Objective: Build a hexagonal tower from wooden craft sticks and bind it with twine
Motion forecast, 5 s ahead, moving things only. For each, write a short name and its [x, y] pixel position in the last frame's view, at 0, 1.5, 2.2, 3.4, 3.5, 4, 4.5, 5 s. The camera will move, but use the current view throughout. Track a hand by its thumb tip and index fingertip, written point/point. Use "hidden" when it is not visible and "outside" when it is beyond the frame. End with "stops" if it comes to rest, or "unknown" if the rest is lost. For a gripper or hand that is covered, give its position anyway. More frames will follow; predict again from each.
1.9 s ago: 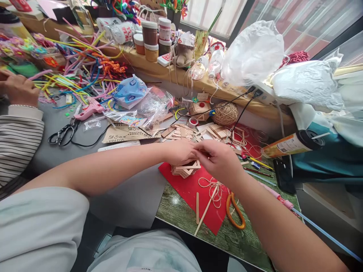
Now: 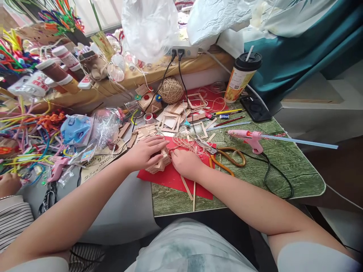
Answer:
left hand: [162, 156]/[171, 142] [162, 157]/[170, 142] [163, 158]/[171, 144] [162, 160]/[169, 144] [161, 160]/[170, 145] [159, 161]/[165, 144] [158, 163]/[164, 145] [157, 163]/[162, 144]
right hand: [174, 160]/[172, 157] [162, 152]/[167, 154] [161, 149]/[171, 154] [160, 156]/[175, 156] [158, 157]/[174, 156] [156, 159]/[171, 156] stops

